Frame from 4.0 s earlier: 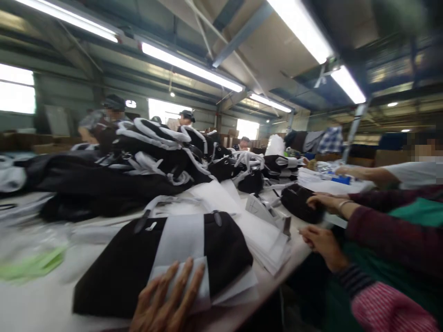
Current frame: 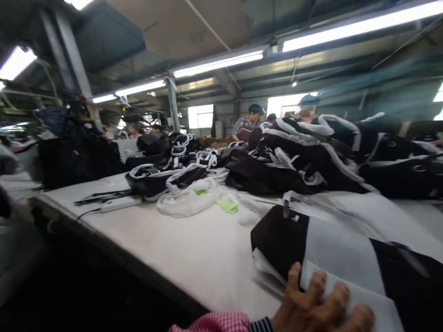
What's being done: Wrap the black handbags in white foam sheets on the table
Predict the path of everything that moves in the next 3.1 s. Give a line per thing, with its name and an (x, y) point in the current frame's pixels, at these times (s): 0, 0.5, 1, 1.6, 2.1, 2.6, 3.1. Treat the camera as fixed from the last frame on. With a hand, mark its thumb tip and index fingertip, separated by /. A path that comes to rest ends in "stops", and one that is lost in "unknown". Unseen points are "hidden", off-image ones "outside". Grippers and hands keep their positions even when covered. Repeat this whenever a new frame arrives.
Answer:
clear tape strip: hidden hidden hidden (354, 276) (356, 288) (353, 290) (353, 285)
left hand: (359, 328)/(367, 309) (354, 329)/(367, 311) outside/(381, 319) outside outside unknown

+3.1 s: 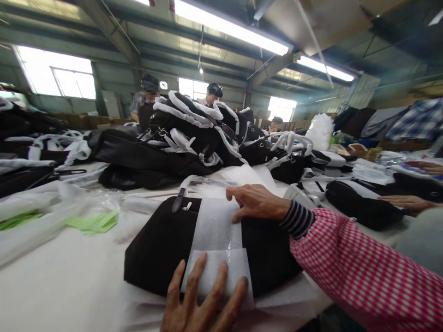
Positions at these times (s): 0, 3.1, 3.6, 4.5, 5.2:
left hand: (239, 313)/(243, 285) outside/(171, 288) (220, 306)/(239, 282) (187, 303)/(206, 280) (181, 303)/(205, 279)
right hand: (232, 219)/(231, 204) (229, 241)/(228, 234) (228, 259)/(228, 232) (203, 245)/(208, 208) (206, 230)/(205, 215)

